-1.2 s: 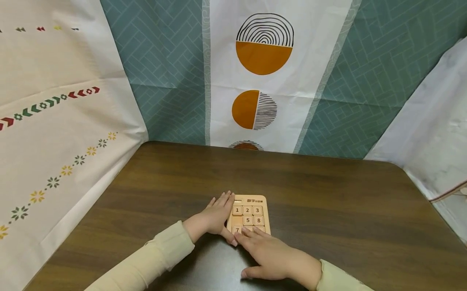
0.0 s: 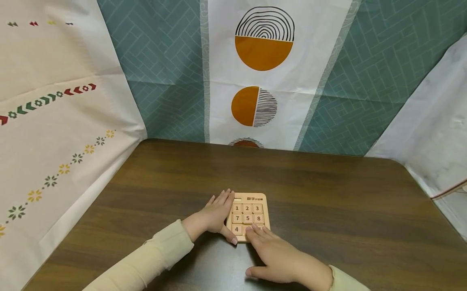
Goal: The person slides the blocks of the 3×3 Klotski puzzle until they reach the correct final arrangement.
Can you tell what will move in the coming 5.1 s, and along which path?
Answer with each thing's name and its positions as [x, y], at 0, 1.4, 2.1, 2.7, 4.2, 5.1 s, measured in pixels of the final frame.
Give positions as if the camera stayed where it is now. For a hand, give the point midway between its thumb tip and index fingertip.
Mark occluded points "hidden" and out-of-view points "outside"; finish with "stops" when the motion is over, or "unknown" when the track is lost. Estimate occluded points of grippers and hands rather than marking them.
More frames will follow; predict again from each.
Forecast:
wooden tile number 6: [249, 230] [248, 230] [248, 230] [248, 230] [248, 219] [248, 219]
wooden tile number 8: [258, 218] [259, 219] [259, 219] [259, 229] hidden [248, 230]
right hand: [243, 250] [247, 240] [253, 232] [249, 244] [249, 241] [249, 246]

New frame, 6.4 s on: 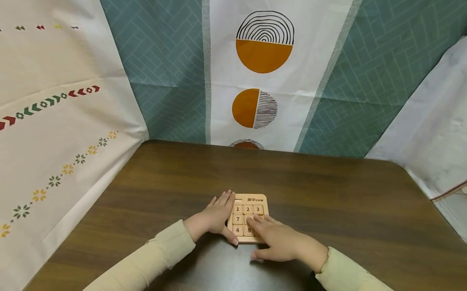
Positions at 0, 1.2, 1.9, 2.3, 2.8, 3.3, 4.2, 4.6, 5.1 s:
wooden tile number 4: [238, 230] [238, 230] [238, 229] [249, 230] hidden hidden hidden [249, 230] [249, 230]
wooden tile number 7: [238, 219] [238, 219] [238, 219] [238, 219] [237, 220] [239, 230] stops
wooden tile number 8: [249, 230] [249, 224] [249, 219] [249, 219] [249, 219] [249, 219] [239, 219] stops
right hand: [246, 237] [247, 247] [237, 253] [247, 251] [235, 239] [237, 250] [236, 238] [252, 237] [242, 238]

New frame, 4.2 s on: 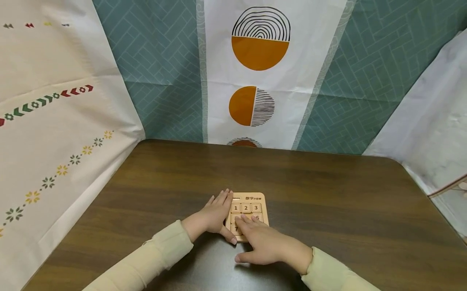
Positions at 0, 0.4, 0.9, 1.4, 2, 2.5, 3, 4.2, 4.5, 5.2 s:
wooden tile number 5: hidden [258, 229] [258, 229] [258, 228] [257, 218] stops
wooden tile number 6: [257, 217] [256, 218] [246, 218] stops
right hand: [234, 238] [249, 236] [240, 237] [250, 254] [248, 242] unknown

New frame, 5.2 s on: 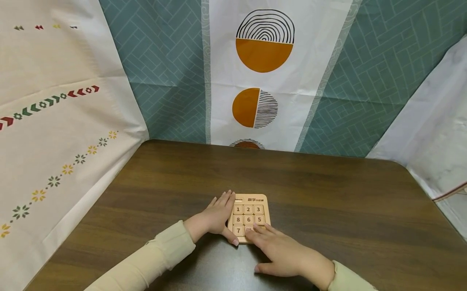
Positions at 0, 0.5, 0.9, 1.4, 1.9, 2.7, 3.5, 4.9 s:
wooden tile number 4: [250, 230] [259, 231] hidden hidden hidden hidden hidden hidden
wooden tile number 6: [249, 219] [249, 219] [249, 219] [249, 219] [249, 219] [249, 219] [249, 220] [249, 229]
right hand: [248, 251] [257, 250] [249, 252] [243, 246] [246, 242] [251, 240] [249, 236] [248, 248]

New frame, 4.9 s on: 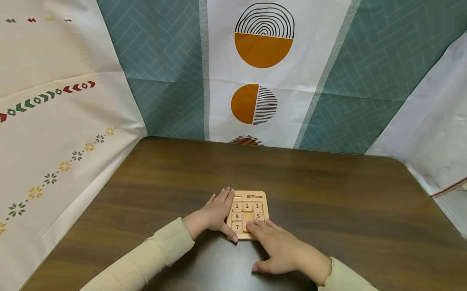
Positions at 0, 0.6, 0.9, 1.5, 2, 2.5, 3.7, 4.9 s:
wooden tile number 4: hidden [260, 228] [260, 227] [259, 225] [258, 217] stops
wooden tile number 5: [258, 216] [257, 217] [248, 216] [240, 218] stops
wooden tile number 7: [237, 227] [237, 227] [237, 227] [237, 227] [237, 227] [237, 227] [237, 227] [247, 228]
right hand: [247, 245] [256, 235] [251, 237] [255, 246] [248, 243] [242, 249] [246, 246] [242, 249]

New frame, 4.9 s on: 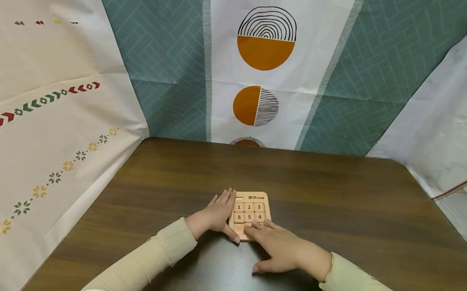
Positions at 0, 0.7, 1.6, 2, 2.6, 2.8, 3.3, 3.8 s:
wooden tile number 4: [260, 217] [260, 217] [260, 217] [260, 217] [250, 217] stops
wooden tile number 6: hidden hidden hidden hidden [262, 228] [261, 224] [260, 216] [260, 216]
wooden tile number 7: [249, 228] hidden hidden [251, 228] [251, 228] [251, 228] [249, 227] [260, 227]
wooden tile number 8: [239, 217] [239, 227] stops
right hand: [244, 248] [232, 247] [243, 233] [251, 233] [254, 250] [254, 249] [244, 247] [253, 246]

